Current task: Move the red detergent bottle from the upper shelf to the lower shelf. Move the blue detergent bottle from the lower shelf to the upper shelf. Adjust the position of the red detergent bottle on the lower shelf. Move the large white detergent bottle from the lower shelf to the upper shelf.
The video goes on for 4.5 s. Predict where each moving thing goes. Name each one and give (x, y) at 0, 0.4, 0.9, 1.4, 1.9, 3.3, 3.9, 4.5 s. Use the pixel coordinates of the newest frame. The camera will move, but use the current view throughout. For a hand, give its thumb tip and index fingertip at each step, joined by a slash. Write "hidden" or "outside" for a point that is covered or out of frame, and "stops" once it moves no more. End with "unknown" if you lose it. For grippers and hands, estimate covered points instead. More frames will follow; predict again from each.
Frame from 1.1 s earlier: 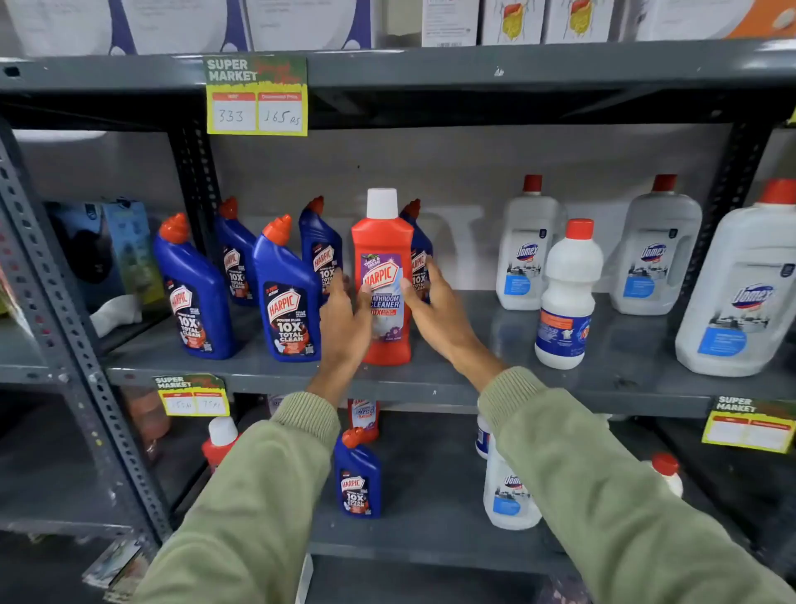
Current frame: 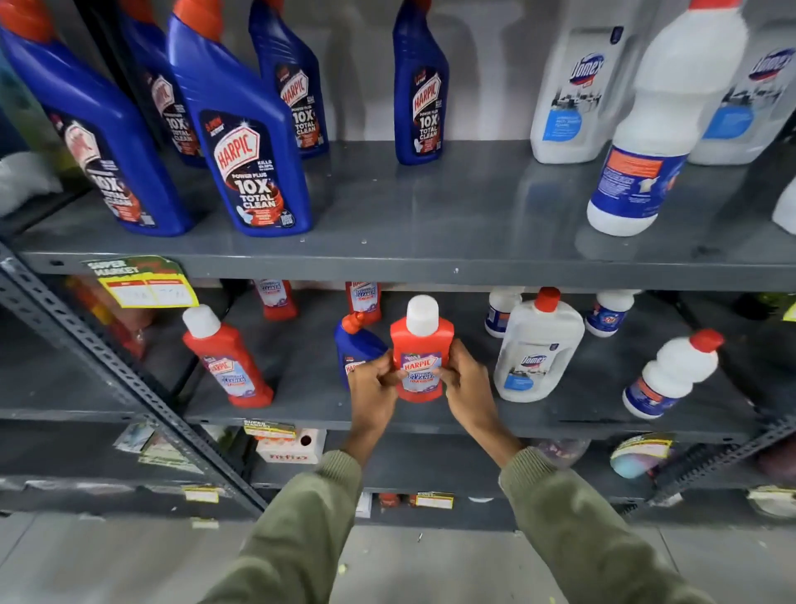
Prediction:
red Harpic bottle with white cap: (422, 355) (430, 349) (428, 346) (428, 346) (428, 346) (426, 350) (355, 352) (390, 356)
blue Harpic bottle with orange cap: (357, 349) (357, 349) (357, 349) (353, 357) (396, 94) (407, 127) stops
left hand: (398, 373)/(407, 360) (413, 364)/(415, 355) (334, 360)/(308, 340) (324, 365)/(336, 349) (346, 94)/(359, 126) (413, 357)/(413, 344) (340, 356)/(346, 350) (486, 363)/(469, 337)
right hand: (438, 366)/(437, 350) (442, 359)/(443, 343) (382, 378)/(387, 352) (374, 365)/(382, 333) (433, 91)/(441, 46) (439, 355)/(446, 338) (367, 357)/(372, 347) (524, 347)/(520, 343)

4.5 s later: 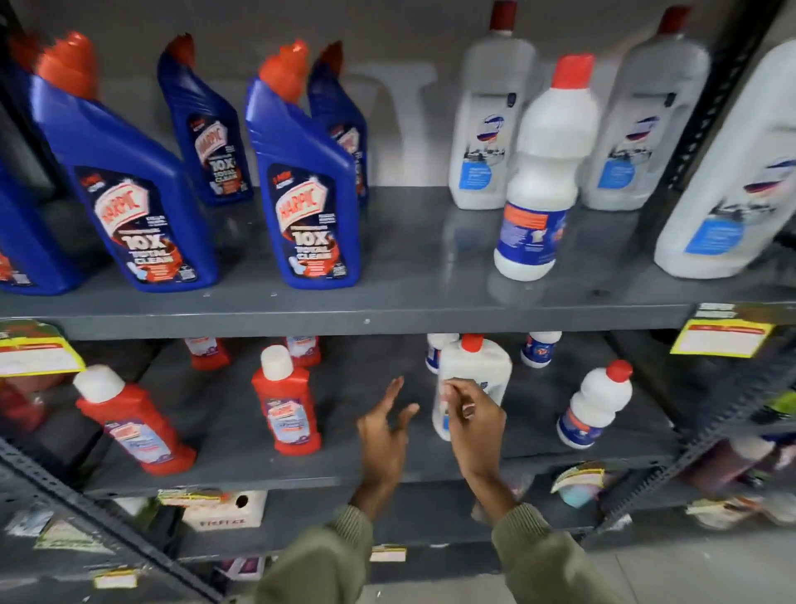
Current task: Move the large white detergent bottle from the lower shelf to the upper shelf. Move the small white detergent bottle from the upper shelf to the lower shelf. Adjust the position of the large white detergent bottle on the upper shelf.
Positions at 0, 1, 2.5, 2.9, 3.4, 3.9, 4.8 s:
large white Domex bottle: (471, 380) (526, 243) (456, 160) stops
small white bottle with red cap: (545, 172) (545, 172) (562, 153) (650, 203) (530, 398) (472, 401) (532, 412)
left hand: (416, 408)/(400, 381) (491, 255)/(494, 189) (576, 198)/(546, 190) (603, 252)/(613, 197) (496, 426)/(517, 398) (453, 425)/(464, 407) (428, 231)/(405, 206)
right hand: (452, 389)/(447, 385) (581, 249)/(573, 192) (552, 192)/(544, 174) (632, 244)/(618, 212) (519, 423)/(530, 379) (462, 421)/(471, 392) (561, 229)/(568, 208)

